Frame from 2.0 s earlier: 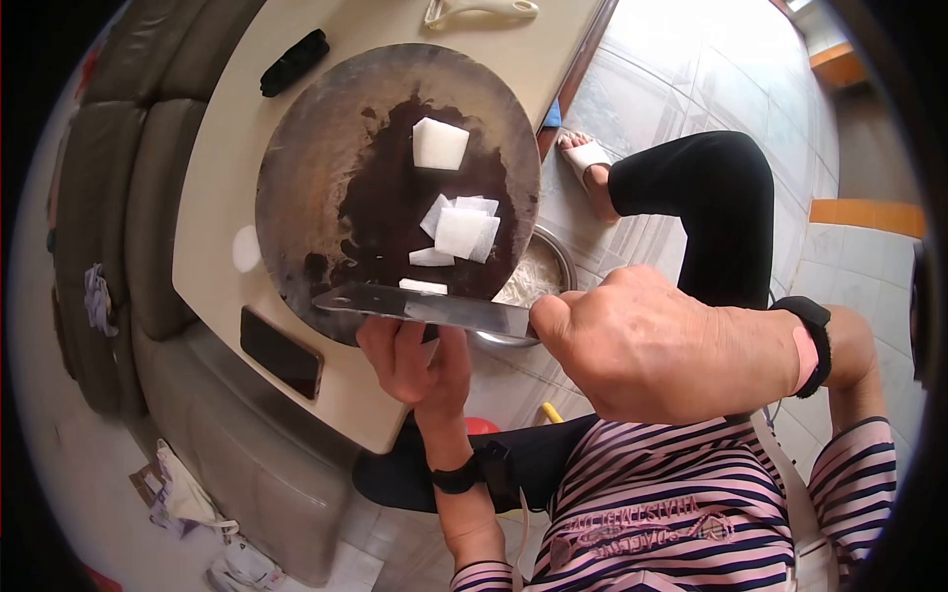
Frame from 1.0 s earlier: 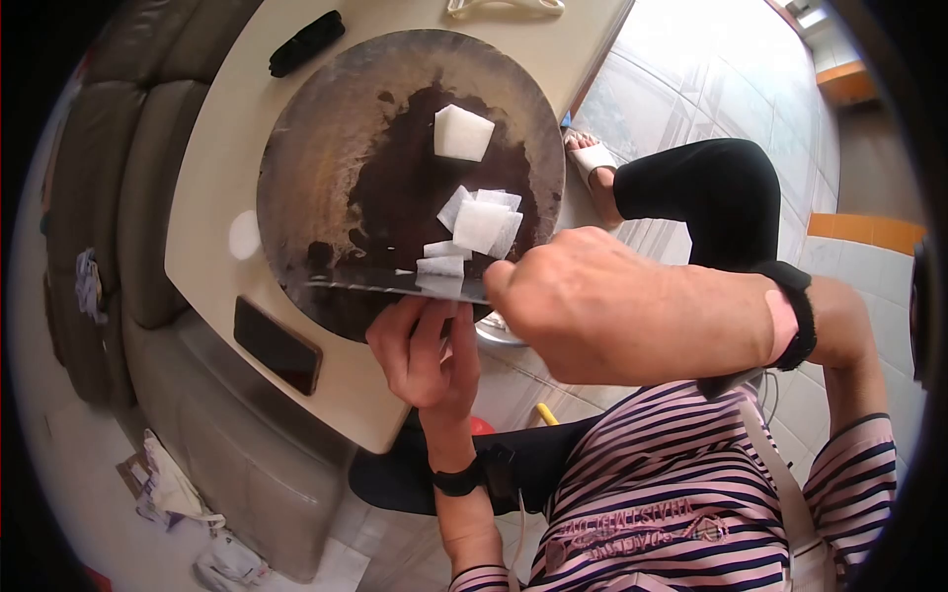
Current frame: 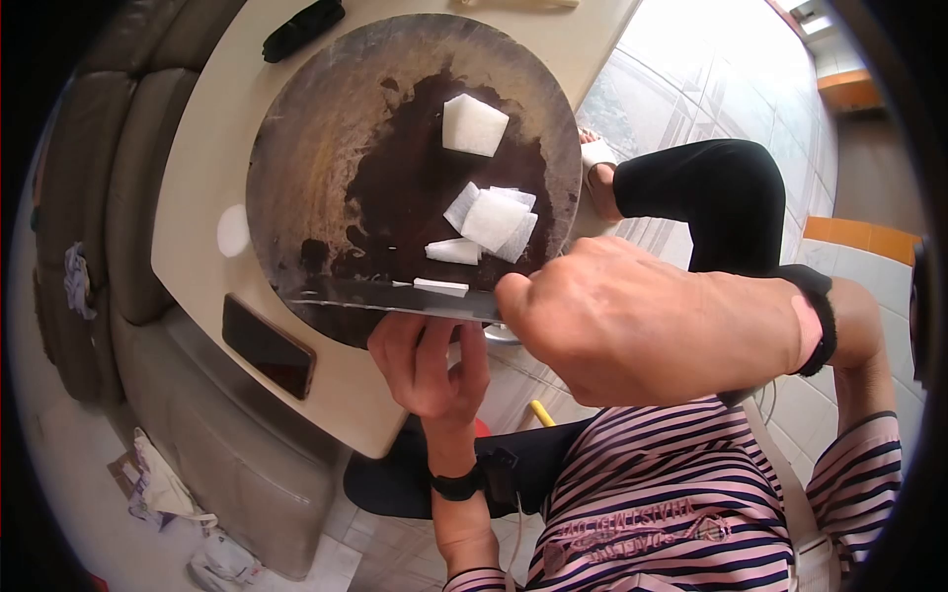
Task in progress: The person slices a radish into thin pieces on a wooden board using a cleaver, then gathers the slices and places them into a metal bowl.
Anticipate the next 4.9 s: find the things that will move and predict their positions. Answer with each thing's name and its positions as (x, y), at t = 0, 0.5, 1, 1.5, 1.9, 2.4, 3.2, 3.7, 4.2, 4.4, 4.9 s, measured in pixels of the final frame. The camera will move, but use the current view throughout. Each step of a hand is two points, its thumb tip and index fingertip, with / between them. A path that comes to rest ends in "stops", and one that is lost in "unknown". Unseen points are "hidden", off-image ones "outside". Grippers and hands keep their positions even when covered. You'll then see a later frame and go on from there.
steel cleaver with black handle: (403, 299) (411, 276) (439, 319) (384, 298) (397, 271) (430, 330) (380, 283) (417, 331) (393, 315) (366, 312) (411, 323)
left hand: (466, 318)/(454, 308) (463, 320)/(450, 307) (460, 322)/(444, 311) (466, 322)/(453, 313) (462, 316)/(448, 308) (464, 329)/(440, 306) (469, 314)/(455, 311) (469, 324)/(447, 306) (473, 328)/(447, 320) (483, 326)/(455, 320) (464, 320)/(455, 319)
right hand: (565, 342)/(548, 318) (571, 328)/(564, 310) (605, 355)/(591, 332) (528, 354)/(521, 335) (554, 327)/(546, 313) (588, 357)/(580, 332) (528, 330)/(516, 309) (580, 353)/(571, 336) (543, 358)/(532, 324) (503, 358)/(493, 328) (578, 338)/(570, 321)

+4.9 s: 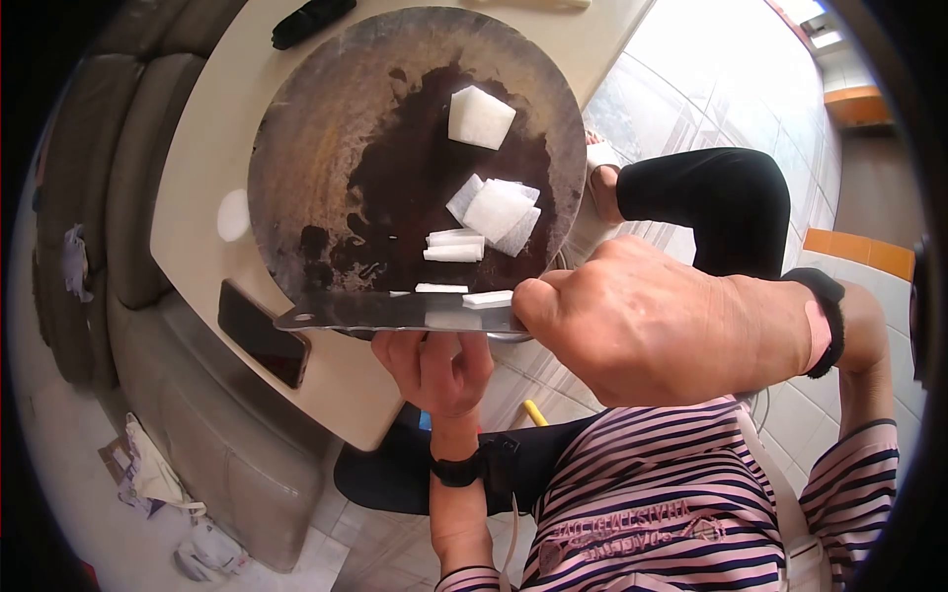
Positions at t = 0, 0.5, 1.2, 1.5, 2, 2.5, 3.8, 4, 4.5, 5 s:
steel cleaver with black handle: (409, 312) (416, 320) (383, 271) (405, 319) (374, 313) (381, 306) (395, 305) (414, 322) (361, 315) (399, 318)
right hand: (578, 335)/(571, 317) (574, 343)/(565, 323) (545, 299)/(531, 279) (578, 338)/(569, 326) (532, 337)/(518, 322) (557, 327)/(554, 312) (572, 337)/(561, 316) (585, 337)/(573, 325) (511, 342)/(493, 321) (568, 332)/(553, 318)

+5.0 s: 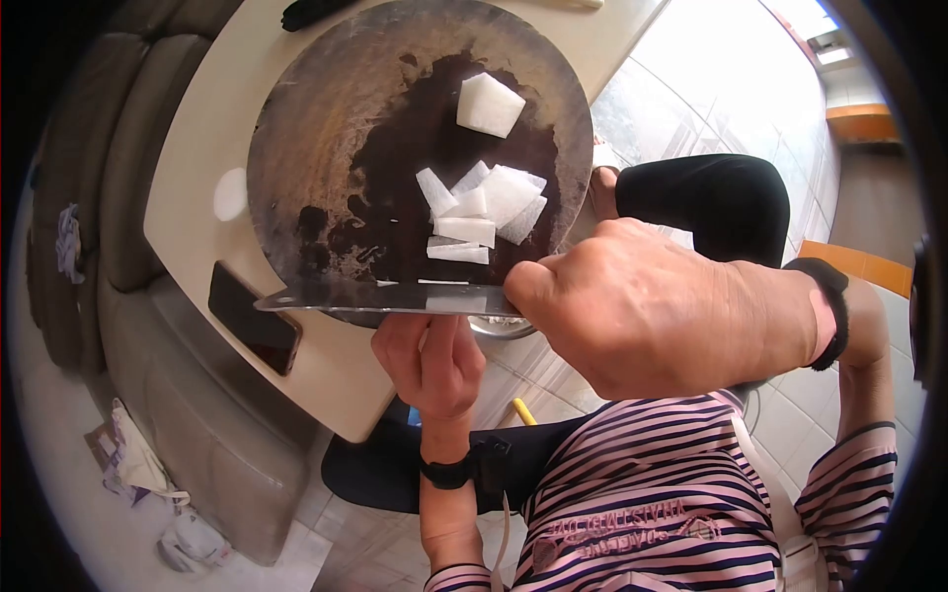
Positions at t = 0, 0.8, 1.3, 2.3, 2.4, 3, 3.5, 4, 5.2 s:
steel cleaver with black handle: (400, 299) (418, 320) (377, 287) (450, 222) (455, 234) (462, 316) (460, 307) (465, 302) (447, 277)
left hand: (456, 306)/(456, 302) (445, 321)/(445, 308) (461, 306)/(453, 306) (481, 312)/(480, 311) (473, 316)/(471, 309) (462, 310)/(460, 292) (480, 320)/(461, 307) (463, 311)/(464, 313) (468, 303)/(462, 297)
right hand: (573, 320)/(559, 305) (577, 341)/(571, 324) (515, 313)/(501, 291) (583, 296)/(602, 298) (588, 310)/(606, 304) (622, 351)/(628, 328) (622, 346)/(611, 313) (620, 341)/(610, 319) (600, 344)/(596, 327)

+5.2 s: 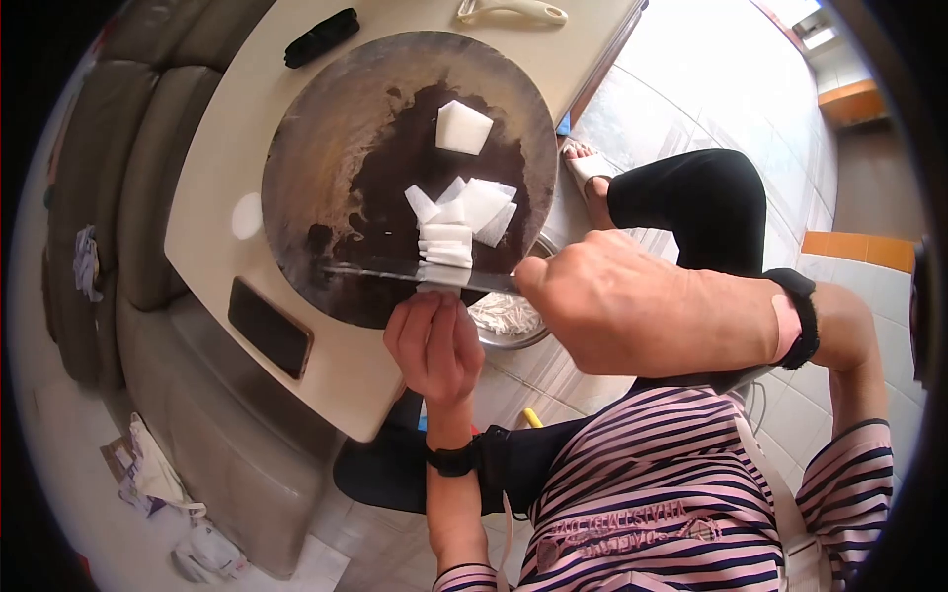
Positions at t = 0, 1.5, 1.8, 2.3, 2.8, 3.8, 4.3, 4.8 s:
steel cleaver with black handle: (430, 275) (443, 310) (391, 309) (414, 300) (429, 259) (442, 292) (392, 287) (427, 304)
right hand: (569, 329)/(564, 313) (594, 349)/(585, 323) (514, 353)/(510, 343) (570, 336)/(561, 319) (581, 312)/(568, 289) (599, 322)/(578, 301) (537, 320)/(525, 302) (583, 324)/(561, 306)

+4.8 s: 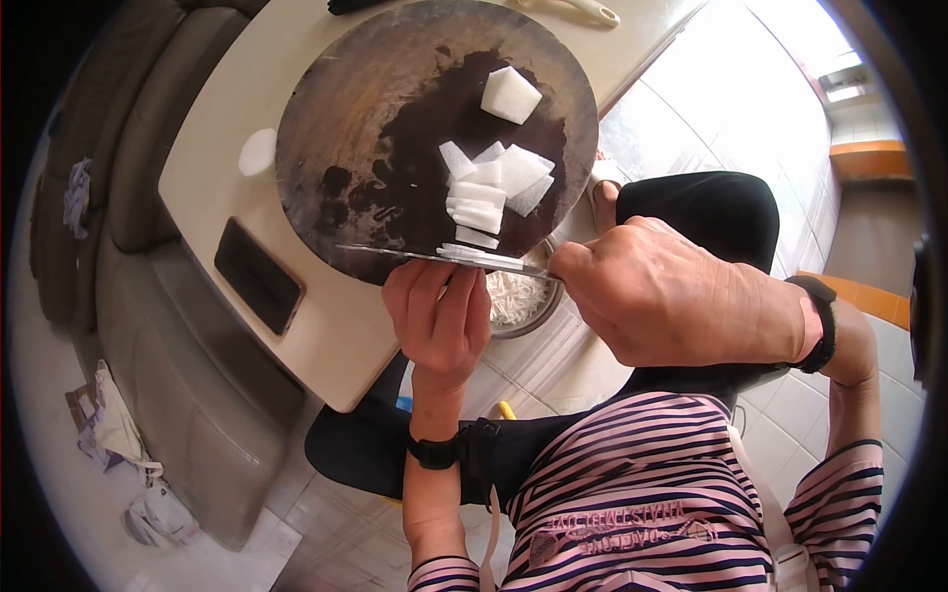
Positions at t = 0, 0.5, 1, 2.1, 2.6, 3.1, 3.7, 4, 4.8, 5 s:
steel cleaver with black handle: (450, 260) (413, 253) (460, 205) (521, 215) (523, 225) (538, 219) (719, 222) (772, 206) (734, 146) (731, 146)
pile of white radish slices: (493, 182) (493, 182) (493, 182) (493, 182) (493, 182) (493, 182) (493, 182) (499, 188) (495, 161) (470, 132)
left hand: (477, 273)/(471, 263) (474, 277)/(468, 267) (471, 275)/(468, 266) (466, 279)/(465, 263) (464, 280)/(463, 265) (473, 281)/(464, 255) (478, 282)/(449, 248) (497, 234)/(465, 187) (534, 207)/(522, 172) (492, 170)/(486, 139)
right hand: (610, 304)/(591, 282) (561, 300)/(548, 282) (570, 274)/(594, 282) (611, 308)/(623, 319) (610, 314)/(637, 323) (625, 311)/(647, 319) (750, 308)/(745, 343) (779, 288)/(782, 333) (754, 213)/(747, 233) (754, 213)/(746, 233)

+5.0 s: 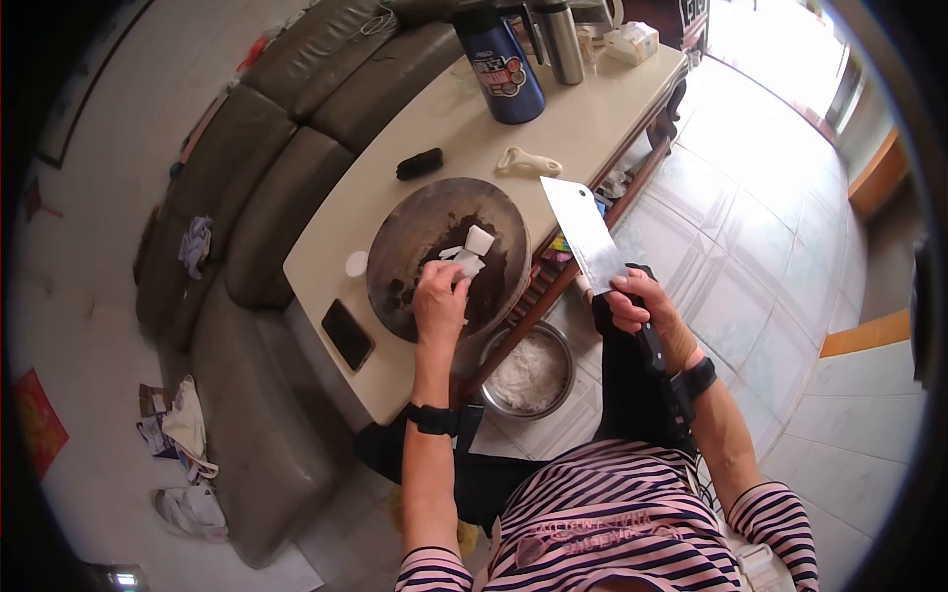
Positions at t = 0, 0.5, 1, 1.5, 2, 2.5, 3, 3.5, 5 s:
steel cleaver with black handle: (585, 238) (582, 241) (569, 249) (467, 313) (461, 332) (436, 308) (435, 295) (483, 274) (442, 318)
left hand: (467, 282)/(461, 265) (450, 288)/(448, 282) (461, 338)/(458, 320) (463, 337)/(457, 323) (459, 339)/(457, 324) (463, 338)/(456, 324) (410, 316)/(428, 302) (427, 289)/(420, 274) (462, 340)/(456, 324)
right hand: (618, 276)/(614, 291) (614, 280)/(608, 292) (600, 285)/(600, 299) (533, 353)/(535, 348) (523, 368)/(520, 360) (497, 347)/(498, 340) (466, 331)/(479, 350) (514, 319)/(523, 340) (501, 354)/(495, 339)

